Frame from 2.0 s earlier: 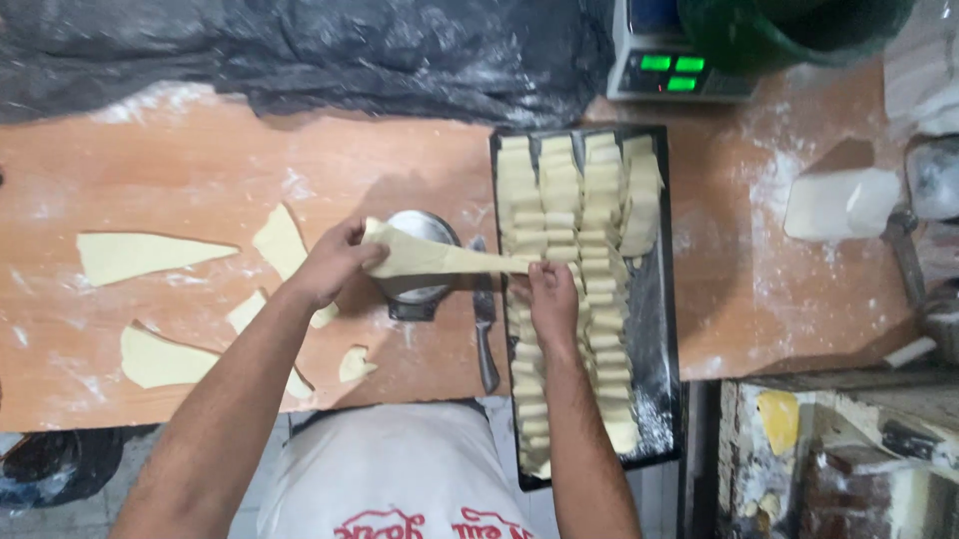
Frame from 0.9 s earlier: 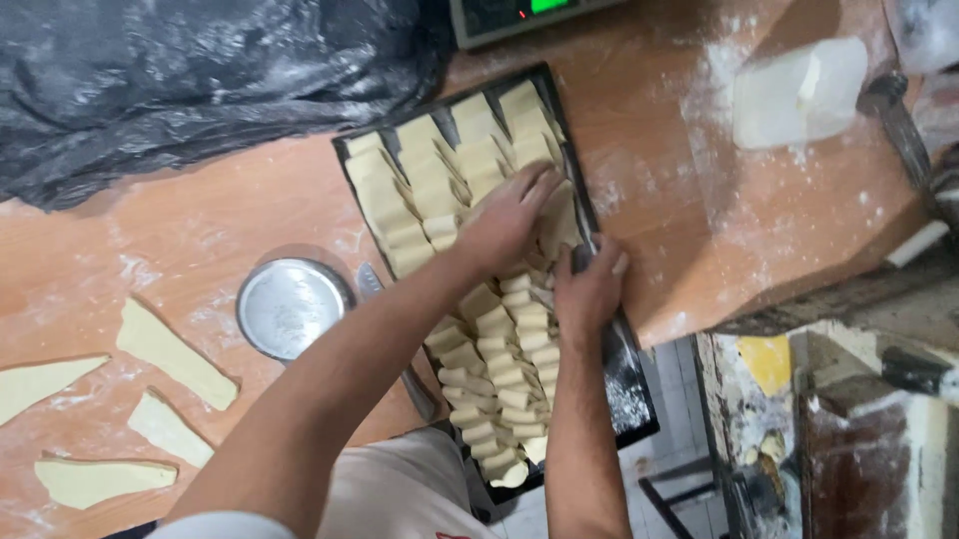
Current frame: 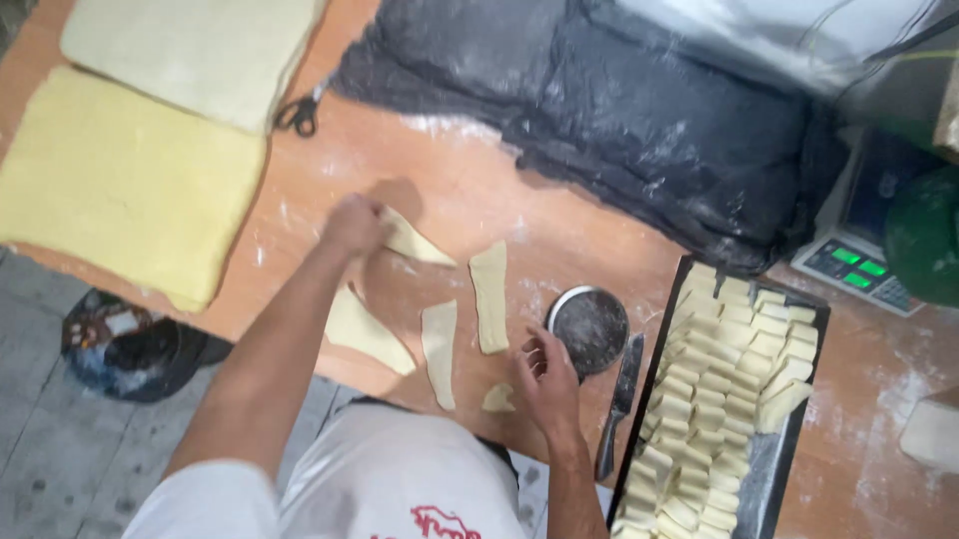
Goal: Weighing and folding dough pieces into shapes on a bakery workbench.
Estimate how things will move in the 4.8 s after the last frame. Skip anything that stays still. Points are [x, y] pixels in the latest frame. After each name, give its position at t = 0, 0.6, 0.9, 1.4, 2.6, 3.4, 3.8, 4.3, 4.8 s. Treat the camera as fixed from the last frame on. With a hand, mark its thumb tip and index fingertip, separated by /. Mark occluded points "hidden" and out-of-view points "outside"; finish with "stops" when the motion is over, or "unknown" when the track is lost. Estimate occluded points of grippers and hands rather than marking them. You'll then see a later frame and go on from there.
pointed dough triangle: [409, 240] [460, 366] [551, 344] [602, 321] [591, 321] [591, 321] [599, 315] [599, 317] [602, 333]
small dough scrap lump: [499, 397] [499, 397] [499, 397] [499, 397] [504, 416] hidden hidden [631, 379] [505, 400]
left hand: [392, 228]/[380, 214] [487, 308]/[466, 321] [555, 270]/[524, 279] [588, 325]/[571, 295] [507, 420]/[503, 405] [596, 360]/[598, 348] [632, 351]/[640, 337] [637, 363]/[649, 327] [516, 432]/[516, 422]
right hand: [522, 350]/[536, 322] [466, 349]/[465, 357] [625, 419]/[617, 423] [647, 349]/[637, 357] [519, 433]/[523, 421] [641, 350]/[657, 333] [648, 347]/[650, 341] [652, 390]/[648, 375] [531, 440]/[539, 427]

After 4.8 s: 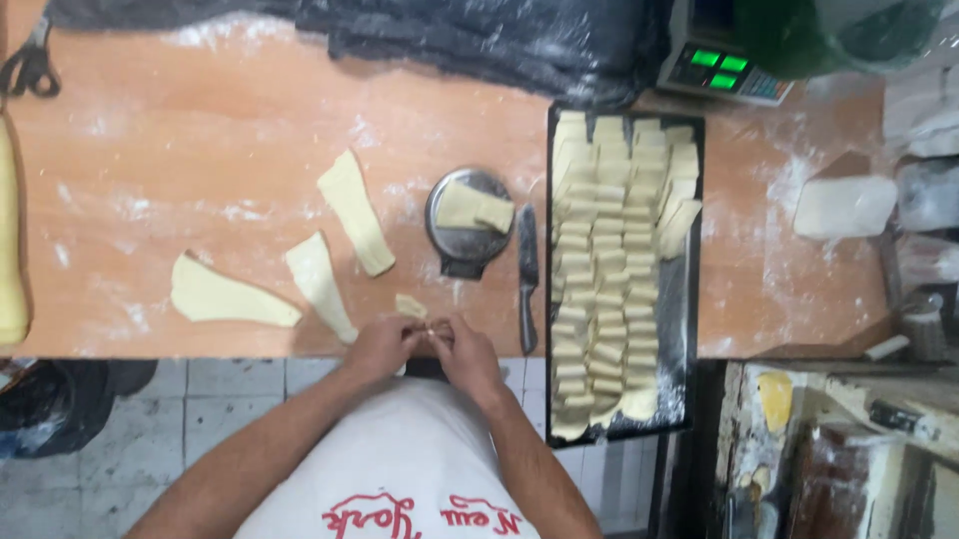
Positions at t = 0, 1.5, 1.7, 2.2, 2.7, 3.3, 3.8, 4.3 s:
pointed dough triangle: [472, 208] [494, 214] [494, 211] [626, 248] [693, 263] [676, 243] stops
narrow dough triangle: [319, 281] [319, 281] [319, 281] [319, 281] [319, 281] [319, 281] [319, 281] [289, 277]
left hand: [420, 335]/[419, 326] [455, 218]/[453, 201] [462, 194]/[455, 183] [634, 218]/[628, 235] [715, 236]/[724, 222] [452, 253]/[450, 233] [317, 196]/[303, 166] [314, 295]/[314, 285]
right hand: [431, 337]/[436, 322] [540, 223]/[543, 221] [599, 240]/[599, 230] [633, 249]/[642, 238] [701, 273]/[708, 279] [628, 210]/[637, 203] [372, 278]/[383, 263] [497, 313]/[523, 287]

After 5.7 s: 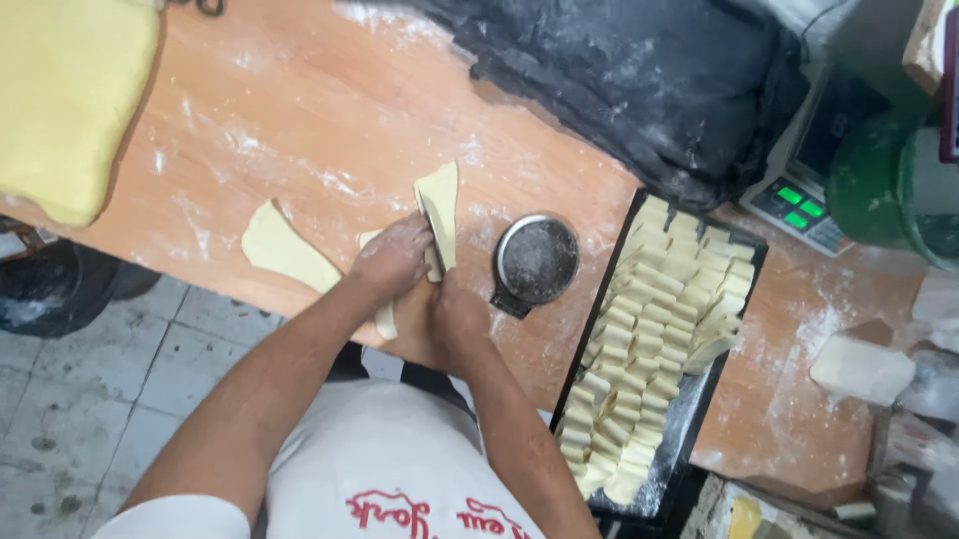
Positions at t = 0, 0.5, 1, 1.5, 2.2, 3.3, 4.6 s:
long tapered dough strip: [439, 214] [439, 214] [439, 214] [439, 214] [425, 264] [511, 345] [480, 314]
kitchen knife: [436, 252] [460, 300] [535, 343] [557, 351] stops
thin wavy dough trimming: hidden [418, 245] [400, 222] [404, 226] [408, 232] [413, 241] [413, 241]
left hand: [428, 266]/[429, 238] [409, 250]/[398, 225] [439, 250]/[448, 235] [443, 254]/[441, 245] [395, 227]/[398, 208] [557, 292]/[537, 307] [471, 283]/[461, 263]
right hand: [443, 295]/[452, 294] [473, 350]/[481, 333] [530, 369]/[535, 370] [490, 319]/[515, 301] [427, 288]/[454, 276] [530, 336]/[526, 349] [540, 359]/[540, 357]

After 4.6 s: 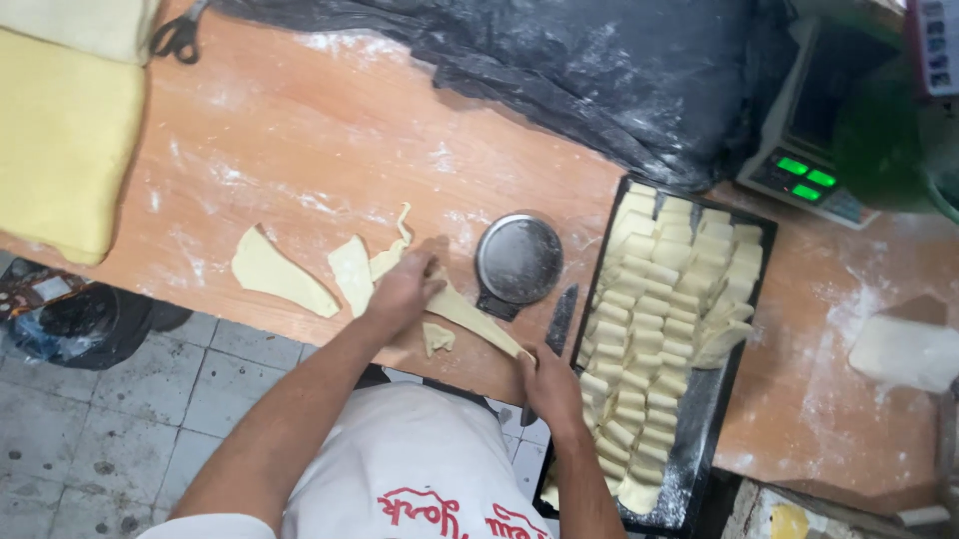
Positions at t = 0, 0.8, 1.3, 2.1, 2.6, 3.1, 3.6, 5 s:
wide dough triangle: [276, 274] [313, 294] [393, 333] [319, 265] [286, 214] stops
kitchen knife: [556, 337] [556, 337] [556, 337] [551, 346] [461, 318] [286, 237] [295, 238] [318, 298]
left hand: [442, 281]/[433, 263] [292, 312]/[302, 283] [395, 289]/[390, 293] [340, 279]/[320, 259] [230, 168]/[221, 148] [225, 225]/[230, 207] [227, 227]/[231, 204] [183, 220]/[170, 194]
right hand: [519, 354]/[522, 352] [347, 329]/[366, 292] [378, 338]/[376, 339] [530, 373]/[565, 347] [421, 345]/[439, 333] [264, 262]/[275, 261] [279, 266]/[287, 258] [299, 328]/[315, 322]

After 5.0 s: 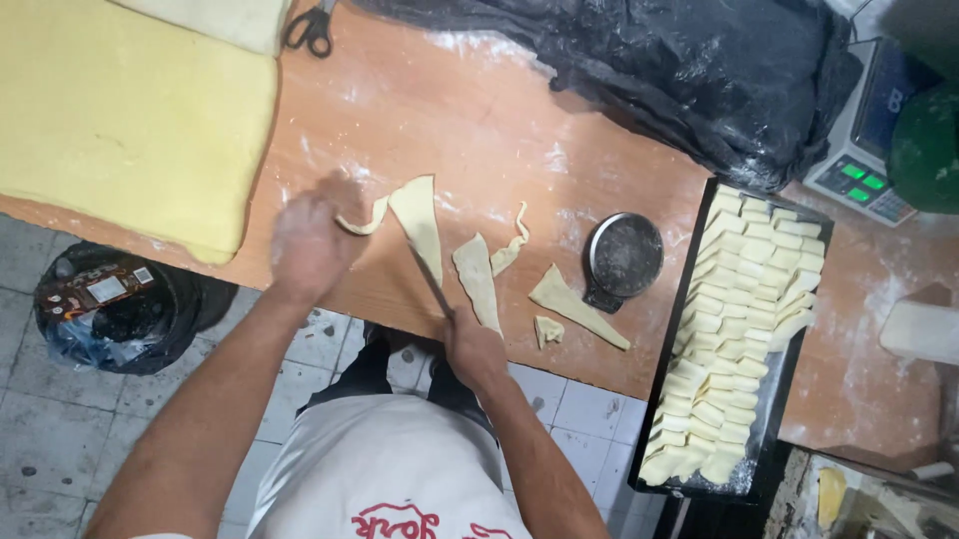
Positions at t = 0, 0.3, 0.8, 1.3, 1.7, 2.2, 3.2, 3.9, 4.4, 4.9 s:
wide dough triangle: [418, 220] [424, 226] [496, 274] [587, 361] [589, 342] [653, 286] [638, 259] [638, 259] [638, 259] [645, 271]
kitchen knife: [439, 296] [557, 295] [680, 331] [686, 335] stops
thin curved dough trimming: [361, 225] [336, 221] [336, 221] [336, 221] [336, 221] [336, 221] [374, 215] [559, 360] [590, 349] [624, 342]
left hand: [356, 222]/[344, 196] [427, 203]/[408, 162] [519, 284]/[520, 255] [629, 317]/[611, 322] [611, 275]/[579, 268] [653, 215]/[629, 221] [394, 223]/[385, 214] [558, 347]/[555, 335] [589, 352]/[583, 326] [633, 252]/[632, 237]
right hand: [448, 326]/[458, 320] [546, 321]/[572, 311] [652, 346]/[677, 341] [623, 361]/[599, 368] [663, 386]/[647, 395] [742, 340]/[724, 344] [660, 331]/[666, 314] [571, 374]/[576, 347] [605, 357]/[607, 340] [686, 275]/[691, 270]

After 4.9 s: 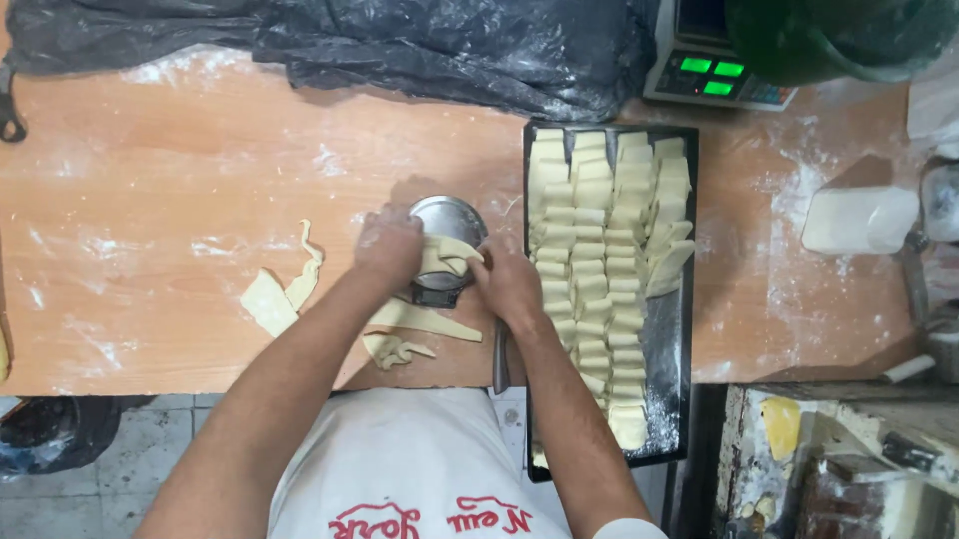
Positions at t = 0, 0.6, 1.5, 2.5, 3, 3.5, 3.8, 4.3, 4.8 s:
wide dough triangle: [447, 256] [507, 321] [683, 277] [662, 285] stops
long tapered dough strip: [417, 319] [417, 319] [417, 319] [417, 319] [402, 309] [437, 245] [436, 240] [425, 239] [425, 239]
narrow dough triangle: [270, 304] [270, 304] [270, 304] [278, 330] [239, 315] stops
left hand: [415, 242]/[416, 224] [492, 330]/[506, 314] [693, 288]/[706, 259] [248, 333]/[249, 313] [349, 298]/[359, 272] [399, 233]/[395, 218] [410, 238]/[394, 212] [370, 359]/[384, 337] [371, 346]/[375, 320]
right hand: [474, 254]/[485, 245] [501, 323]/[508, 313] [678, 297]/[698, 296] [331, 347]/[339, 322] [419, 332]/[437, 313] [499, 269]/[498, 262] [491, 253]/[497, 245] [405, 356]/[412, 326] [399, 348]/[404, 336]

